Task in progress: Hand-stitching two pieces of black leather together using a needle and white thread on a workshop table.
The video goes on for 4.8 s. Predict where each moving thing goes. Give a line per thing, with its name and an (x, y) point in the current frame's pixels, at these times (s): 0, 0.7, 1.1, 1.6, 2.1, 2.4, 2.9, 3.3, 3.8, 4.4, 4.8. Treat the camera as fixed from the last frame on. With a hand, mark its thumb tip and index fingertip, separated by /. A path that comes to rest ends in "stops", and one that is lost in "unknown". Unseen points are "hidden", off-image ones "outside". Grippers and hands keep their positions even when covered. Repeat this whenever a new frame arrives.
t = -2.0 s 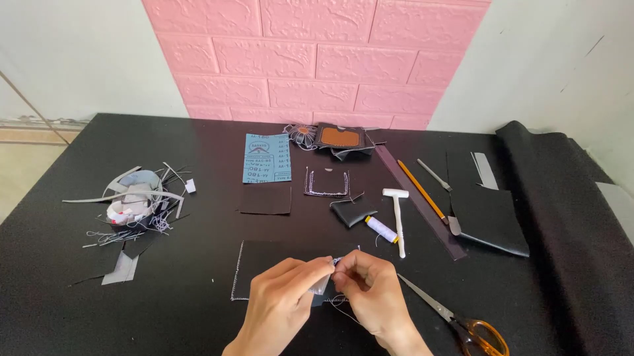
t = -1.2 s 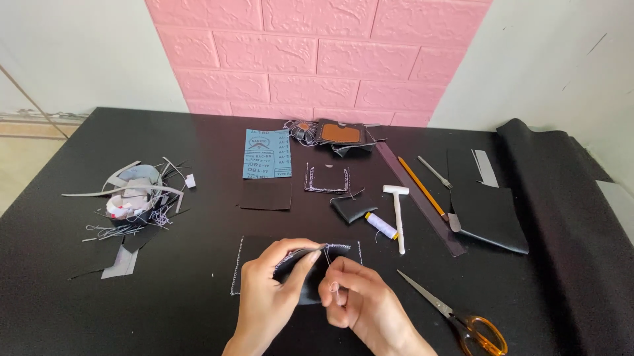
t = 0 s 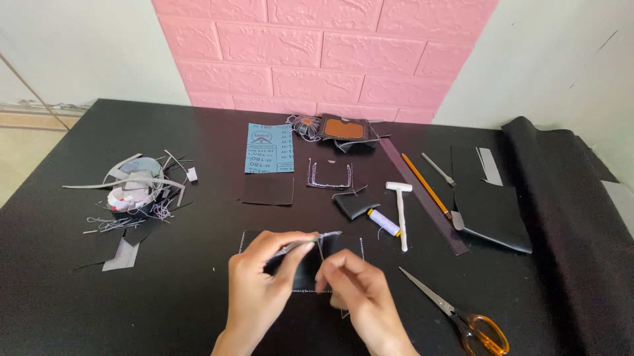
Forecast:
small black leather piece with white stitching: (309, 261) (309, 266) (324, 267) (321, 272) (305, 261) (320, 274) (298, 256) (304, 264) (309, 268) (322, 284) (310, 269)
sewing needle with white thread: (321, 251) (325, 251) (334, 260) (334, 246) (312, 240) (334, 258) (301, 231) (316, 241) (322, 237) (336, 247) (464, 208)
left hand: (307, 244)/(315, 239) (310, 248)/(318, 242) (306, 258)/(330, 252) (318, 257)/(330, 249) (298, 241)/(306, 233) (324, 262)/(317, 248) (292, 234)/(282, 224) (305, 243)/(300, 225) (296, 271)/(318, 241) (324, 260)/(315, 236) (309, 247)/(301, 229)
right hand: (326, 264)/(323, 284) (327, 263)/(319, 271) (335, 268)/(336, 273) (335, 259)/(332, 264) (356, 280)/(358, 281) (342, 233)/(341, 238) (349, 349)/(341, 344) (322, 259)/(323, 253) (329, 256)/(324, 261) (337, 232)/(332, 241) (481, 201)/(478, 187)

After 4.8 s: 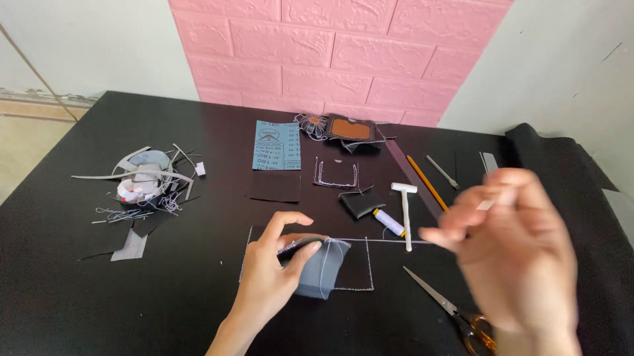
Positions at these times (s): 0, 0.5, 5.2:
sewing needle with white thread: (475, 210) (379, 245) hidden
left hand: (318, 245)/(310, 227) (315, 241)/(310, 225) (311, 246)/(317, 242)
right hand: (492, 203)/(489, 190) (384, 241)/(377, 243) unknown

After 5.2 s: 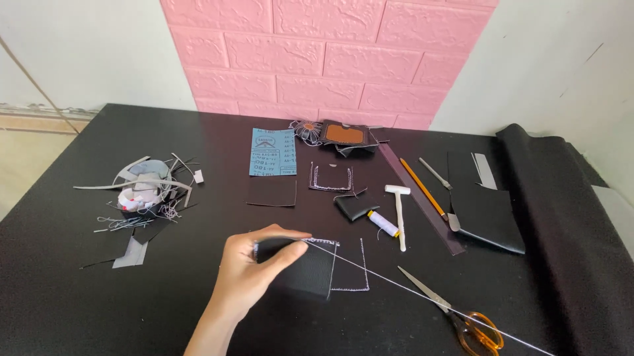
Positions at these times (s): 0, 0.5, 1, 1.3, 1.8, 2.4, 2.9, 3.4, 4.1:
small black leather piece with white stitching: (305, 268) (285, 234) (314, 272) (315, 269) (319, 268) (322, 269) (324, 265) (336, 257) (321, 262)
sewing needle with white thread: hidden hidden (372, 315) (335, 251) (332, 249) (334, 248) (335, 256) (345, 267) (331, 256)
left hand: (305, 244)/(311, 240) (282, 230)/(286, 225) (315, 249)/(321, 239) (315, 247)/(316, 242) (321, 244)/(318, 246) (324, 246)/(321, 245) (317, 264)/(323, 260) (325, 271)/(326, 288) (304, 266)/(329, 250)

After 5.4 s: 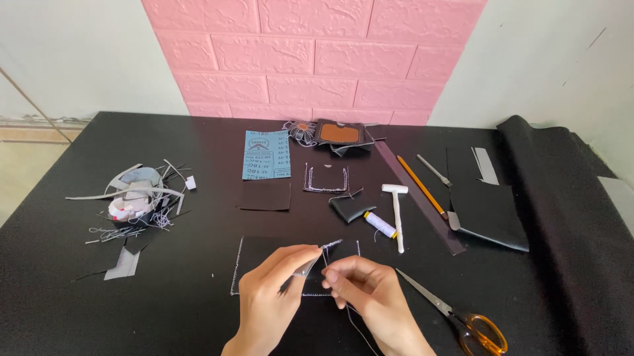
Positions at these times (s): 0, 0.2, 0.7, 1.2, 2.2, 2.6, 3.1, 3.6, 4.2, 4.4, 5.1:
small black leather piece with white stitching: (314, 267) (320, 270) (330, 275) (333, 269) (324, 271) (339, 270) (306, 266) (303, 276) (299, 262) (301, 263) (307, 273)
sewing needle with white thread: (326, 260) (326, 270) (333, 277) (335, 277) (330, 269) (341, 280) (317, 256) (317, 257) (304, 247) (311, 248) (321, 243)
left hand: (305, 261)/(318, 253) (300, 266)/(321, 263) (316, 274)/(333, 274) (315, 271)/(333, 268) (310, 266)/(325, 264) (330, 280)/(341, 277) (299, 249)/(307, 240) (301, 258)/(299, 246) (296, 246)/(289, 243) (300, 249)/(297, 246) (312, 265)/(319, 257)
right hand: (326, 278)/(321, 281) (322, 283)/(323, 279) (330, 285)/(333, 287) (332, 277)/(334, 281) (330, 280)/(330, 282) (338, 277)/(341, 281) (327, 291)/(325, 298) (330, 258)/(332, 268) (337, 284)/(332, 271) (321, 267)/(320, 267) (330, 269)/(323, 274)

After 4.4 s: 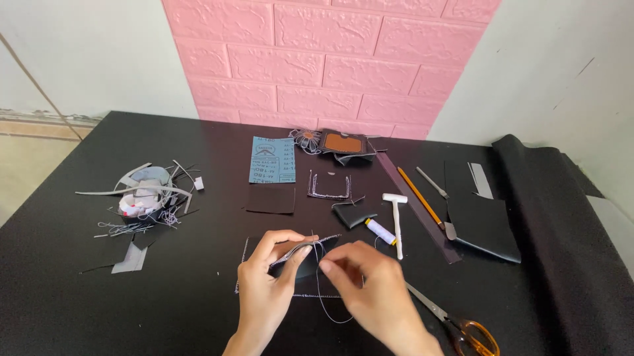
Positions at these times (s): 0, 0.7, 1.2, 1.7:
small black leather piece with white stitching: (307, 260) (313, 271) (328, 288) (323, 286)
sewing needle with white thread: (316, 247) (326, 243) (336, 253) (416, 221)
left hand: (307, 247)/(304, 245) (317, 263)/(324, 255) (332, 267)/(333, 265) (323, 266)/(317, 249)
right hand: (326, 266)/(324, 266) (334, 268)/(327, 272) (335, 254)/(329, 259) (423, 211)/(420, 209)

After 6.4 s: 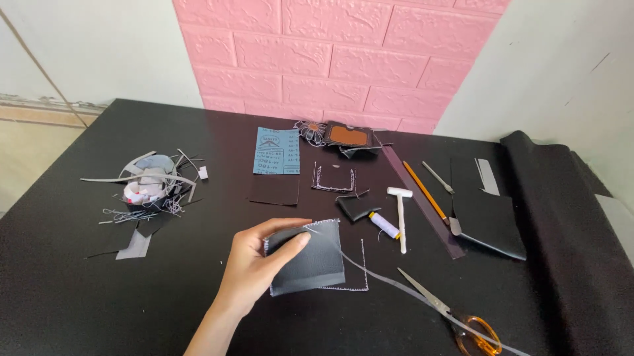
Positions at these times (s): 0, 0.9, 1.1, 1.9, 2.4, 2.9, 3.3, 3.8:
small black leather piece with white stitching: (309, 258) (321, 263) (322, 264) (318, 264) (317, 266) (320, 268) stops
sewing needle with white thread: (396, 284) (338, 243) (339, 245) (343, 260) (335, 251) (333, 249) (333, 250) (333, 255)
left hand: (307, 237)/(312, 224) (292, 225)/(332, 242) (291, 225)/(330, 226) (316, 242)/(320, 243) (325, 247)/(318, 252) (325, 246)/(311, 259) (325, 245)/(313, 257) (325, 251)/(315, 263)
right hand: (594, 338)/(568, 313) (349, 254)/(347, 265) (350, 255)/(349, 270) (353, 259)/(350, 240) (339, 262)/(333, 252) (338, 261)/(334, 261) (338, 261)/(331, 261) (338, 266)/(332, 267)

